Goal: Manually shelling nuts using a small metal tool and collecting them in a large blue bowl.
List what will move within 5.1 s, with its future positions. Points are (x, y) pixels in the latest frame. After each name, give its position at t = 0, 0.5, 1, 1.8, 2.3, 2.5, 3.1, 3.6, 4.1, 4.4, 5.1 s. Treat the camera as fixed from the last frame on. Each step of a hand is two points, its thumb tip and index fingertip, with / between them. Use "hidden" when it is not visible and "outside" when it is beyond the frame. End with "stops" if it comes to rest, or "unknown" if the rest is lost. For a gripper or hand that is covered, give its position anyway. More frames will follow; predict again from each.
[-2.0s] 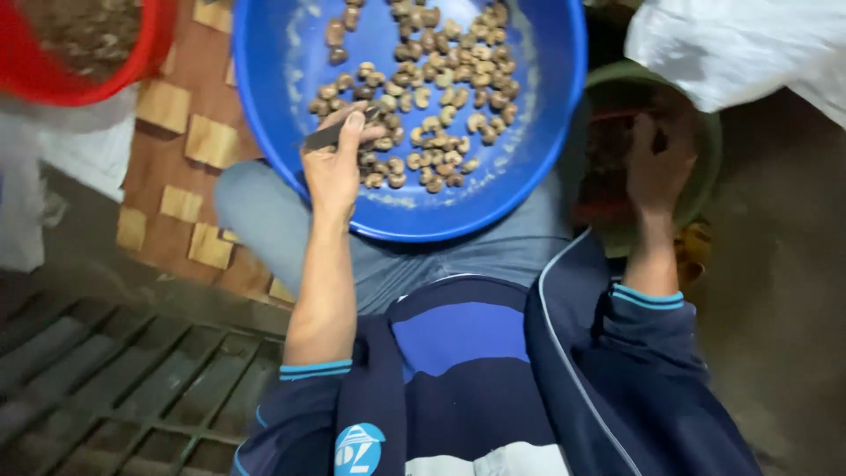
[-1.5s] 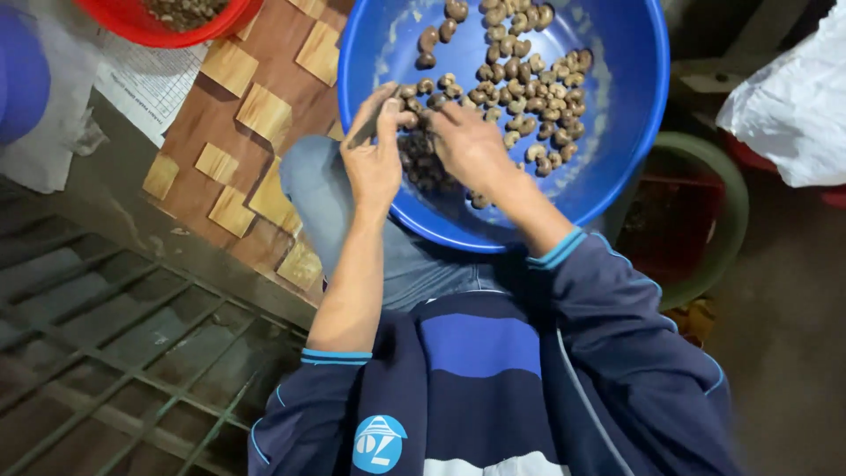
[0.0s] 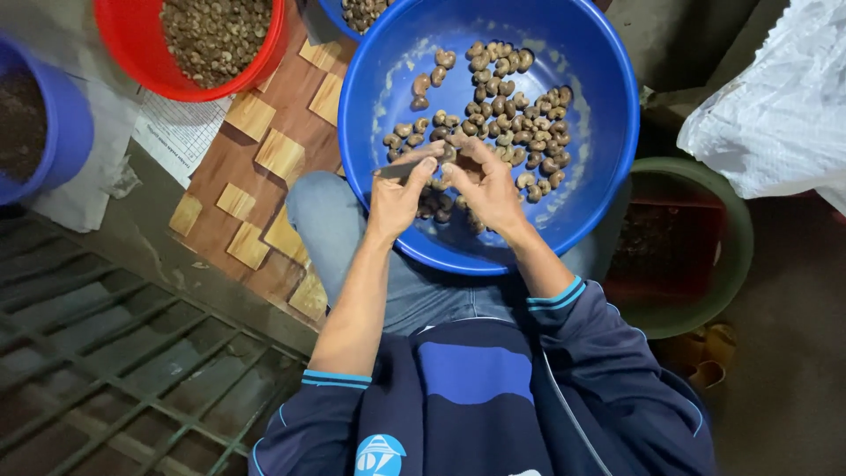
small metal knife: (404, 168) (405, 167) (405, 167) (408, 168) (405, 168) (400, 159) (384, 149) (334, 156) (359, 159) (394, 161) (415, 171)
brown cashew nut: (448, 153) (449, 156) (452, 158) (450, 160) (457, 160) (543, 162) hidden hidden hidden hidden hidden
left hand: (434, 159)/(441, 153) (436, 162)/(444, 156) (429, 158)/(438, 151) (439, 160)/(447, 152) (429, 159)/(439, 151) (418, 152)/(425, 146) (396, 139)/(403, 131) (341, 144)/(347, 125) (368, 144)/(380, 131) (412, 151)/(423, 140) (441, 164)/(452, 154)
right hand: (448, 165)/(451, 139) (445, 171)/(461, 150) (445, 168)/(465, 151) (445, 169)/(449, 155) (460, 168)/(461, 155) (535, 170)/(547, 156) (698, 200)/(703, 199) (420, 165)/(417, 143) (431, 160)/(425, 148) (453, 165)/(452, 139) (458, 169)/(462, 136)

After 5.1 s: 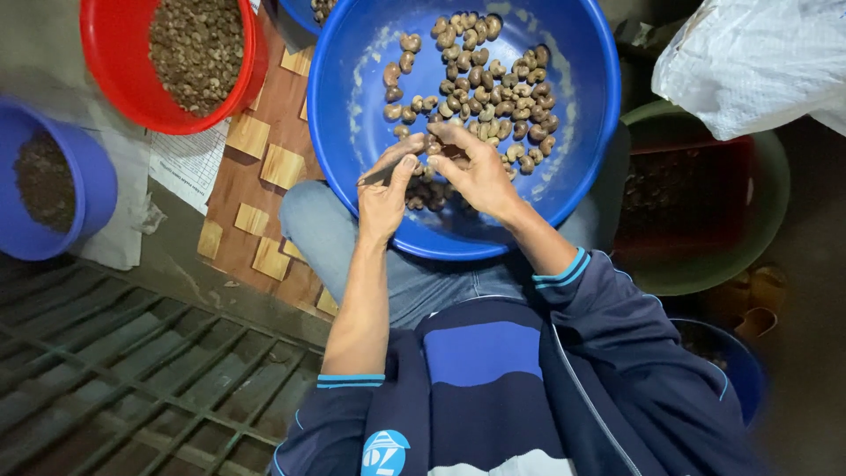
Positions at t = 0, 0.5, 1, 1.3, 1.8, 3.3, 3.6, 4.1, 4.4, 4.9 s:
small metal knife: (389, 169) (386, 169) (391, 170) (390, 172) (387, 170) (367, 163) (366, 158) (338, 164) (317, 174) (330, 169)
brown cashew nut: (434, 145) (432, 151) (435, 149) (436, 150) (433, 153) (622, 140) hidden hidden hidden hidden
left hand: (412, 157)/(422, 145) (412, 156)/(420, 146) (416, 158)/(423, 147) (416, 159)/(423, 148) (412, 159)/(421, 148) (380, 148)/(389, 140) (376, 146)/(385, 138) (357, 155)/(352, 137) (332, 157)/(330, 143) (347, 156)/(346, 141)
right hand: (435, 158)/(433, 124) (437, 161)/(430, 131) (436, 160)/(430, 131) (434, 163)/(432, 132) (430, 163)/(432, 133) (622, 155)/(628, 120) (702, 188)/(701, 195) (561, 121)/(558, 96) (400, 141)/(384, 118) (401, 147)/(399, 135)

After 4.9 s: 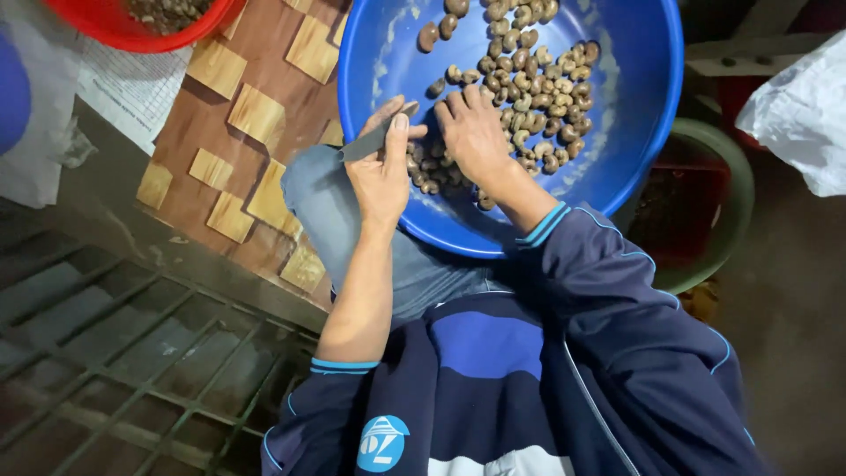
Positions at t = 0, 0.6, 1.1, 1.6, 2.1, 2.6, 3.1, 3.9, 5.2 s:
small metal knife: (378, 135) (429, 148) (430, 147) (431, 148) (433, 151) (433, 152) (438, 156) (443, 157) (390, 126)
brown cashew nut: hidden (478, 126) (479, 132) (480, 137) (484, 137) (484, 139) (489, 139) (490, 139) hidden
left hand: (402, 123)/(400, 105) (463, 140)/(470, 128) (460, 141)/(469, 130) (465, 144)/(472, 134) (463, 142)/(472, 129) (468, 145)/(474, 136) (470, 150)/(478, 139) (474, 150)/(481, 136) (421, 114)/(420, 99)
right hand: (442, 120)/(442, 106) (479, 142)/(485, 110) (475, 144)/(485, 112) (476, 145)/(487, 119) (475, 146)/(491, 125) (477, 149)/(492, 126) (473, 154)/(479, 136) (479, 153)/(490, 129) (723, 156)/(708, 169)

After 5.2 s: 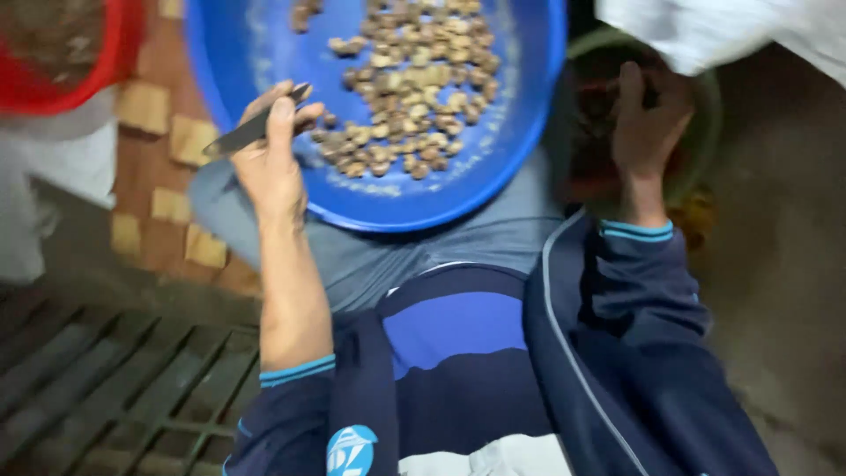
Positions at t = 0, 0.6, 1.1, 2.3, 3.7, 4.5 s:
small metal knife: (256, 126) (263, 129) (287, 127) (304, 136) (298, 135) (296, 139)
brown cashew nut: hidden hidden (340, 101) (356, 107) (351, 106) (360, 106)
left hand: (284, 106)/(283, 90) (283, 111)/(286, 96) (303, 110)/(312, 91) (338, 122)/(347, 105) (329, 116)/(337, 103) (336, 120)/(343, 108)
right hand: (631, 70)/(623, 88) (334, 132)/(317, 112) (347, 105)/(339, 85) (355, 118)/(367, 96) (356, 122)/(362, 103) (366, 113)/(357, 110)

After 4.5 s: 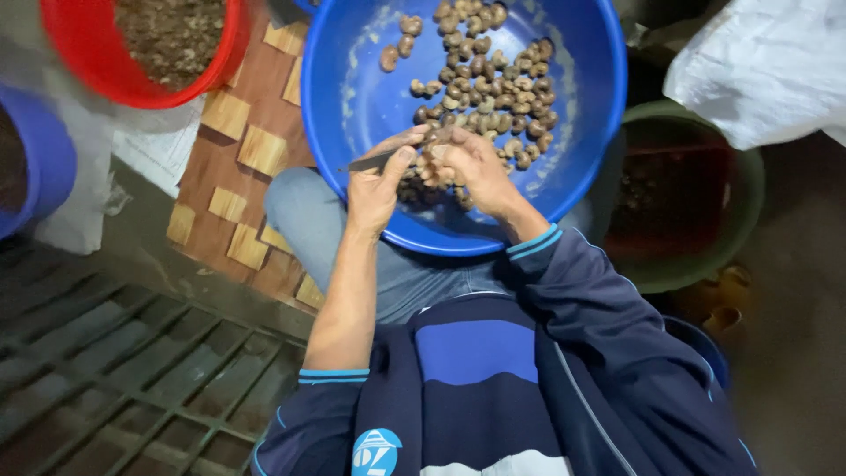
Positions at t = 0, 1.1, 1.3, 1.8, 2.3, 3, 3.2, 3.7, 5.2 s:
small metal knife: (377, 160) (320, 148) (318, 153) (333, 153) (356, 150) (362, 152) (368, 154) (370, 159) (358, 160)
left hand: (415, 148)/(422, 139) (339, 129)/(342, 115) (335, 134)/(337, 118) (349, 139)/(352, 124) (375, 137)/(380, 127) (383, 137)/(389, 124) (391, 139)/(399, 126) (396, 147)/(404, 135) (389, 145)/(397, 136)
right hand: (438, 145)/(429, 142) (612, 140)/(618, 123) (447, 164)/(435, 138) (390, 172)/(377, 154) (407, 170)/(398, 152) (417, 128)/(412, 114) (414, 142)/(413, 115) (417, 150)/(413, 116) (425, 146)/(413, 118)

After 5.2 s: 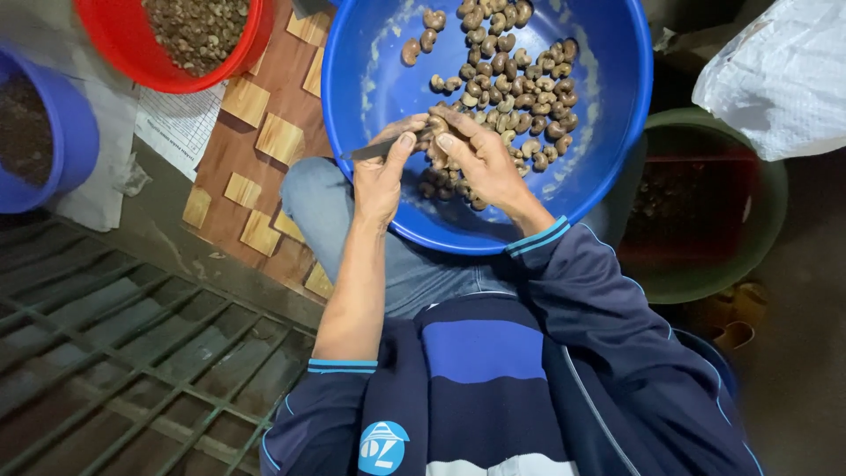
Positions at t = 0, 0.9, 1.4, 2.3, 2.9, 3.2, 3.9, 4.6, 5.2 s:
left hand: (410, 136)/(419, 126) (418, 139)/(427, 131) (421, 140)/(428, 129) (420, 140)/(428, 133) (418, 141)/(427, 134) (414, 139)/(423, 132) (418, 146)/(427, 135) (397, 135)/(405, 129) (393, 134)/(399, 122)
right hand: (447, 138)/(436, 109) (440, 141)/(443, 113) (430, 149)/(439, 126) (434, 149)/(438, 122) (450, 138)/(437, 116) (452, 137)/(436, 113) (459, 125)/(435, 111) (638, 167)/(640, 150) (710, 183)/(682, 201)

